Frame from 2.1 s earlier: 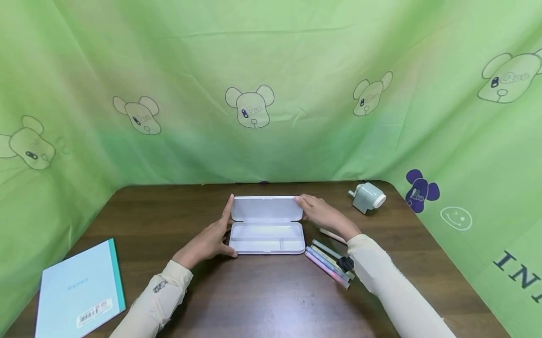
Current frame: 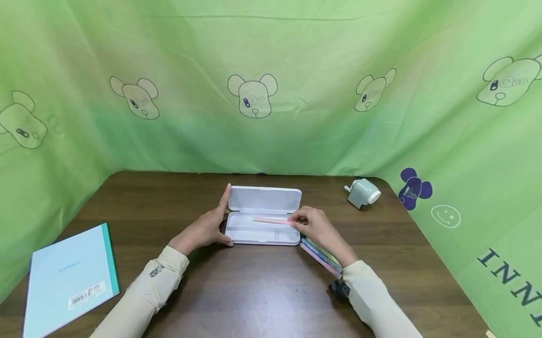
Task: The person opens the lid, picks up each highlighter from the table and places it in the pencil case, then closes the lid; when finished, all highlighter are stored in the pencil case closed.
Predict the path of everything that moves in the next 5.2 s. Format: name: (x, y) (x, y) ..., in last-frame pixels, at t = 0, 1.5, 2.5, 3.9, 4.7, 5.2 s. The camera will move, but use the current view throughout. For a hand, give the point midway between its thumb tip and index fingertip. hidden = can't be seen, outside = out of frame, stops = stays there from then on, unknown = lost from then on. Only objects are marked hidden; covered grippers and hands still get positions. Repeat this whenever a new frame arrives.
peach highlighter: (274, 221) (250, 225) stops
pale green highlighter: (324, 249) (324, 249) (326, 230) (252, 219) stops
right hand: (295, 224) (354, 246) (348, 240) (270, 215) (332, 232) (347, 261)

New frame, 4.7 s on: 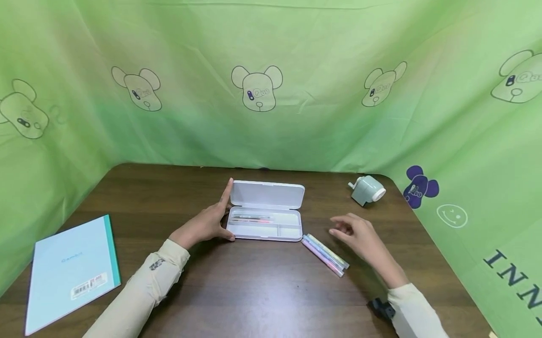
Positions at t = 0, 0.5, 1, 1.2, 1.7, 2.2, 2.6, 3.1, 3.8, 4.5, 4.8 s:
yellow highlighter: (328, 251) (328, 251) (328, 251) (327, 249) (321, 227) (286, 220) (258, 216) (251, 217) stops
right hand: (335, 230) (349, 260) (348, 267) (348, 264) (340, 238) (307, 226) (280, 220) (275, 214) (336, 242) (343, 267) (343, 266)

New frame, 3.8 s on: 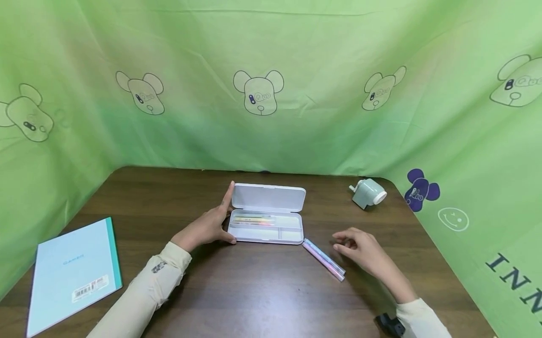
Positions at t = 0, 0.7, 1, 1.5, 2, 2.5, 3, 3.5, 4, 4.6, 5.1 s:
blue highlighter: (324, 255) (324, 255) (324, 255) (321, 230) (275, 219) (255, 220) stops
purple-pink highlighter: (324, 262) (324, 262) (324, 262) (324, 262) (324, 262) (324, 262) (324, 262) (324, 262) (322, 261) (326, 257) (303, 223)
right hand: (337, 245) (344, 269) (344, 269) (342, 242) (297, 222) (277, 218) (313, 233) (350, 268) (343, 276) (347, 270) (322, 230)

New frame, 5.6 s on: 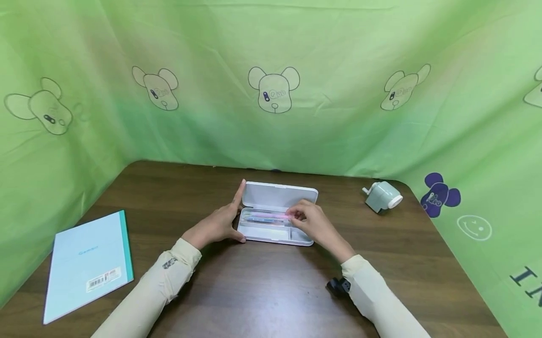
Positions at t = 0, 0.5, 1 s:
right hand: (293, 219) (315, 213) (317, 206)

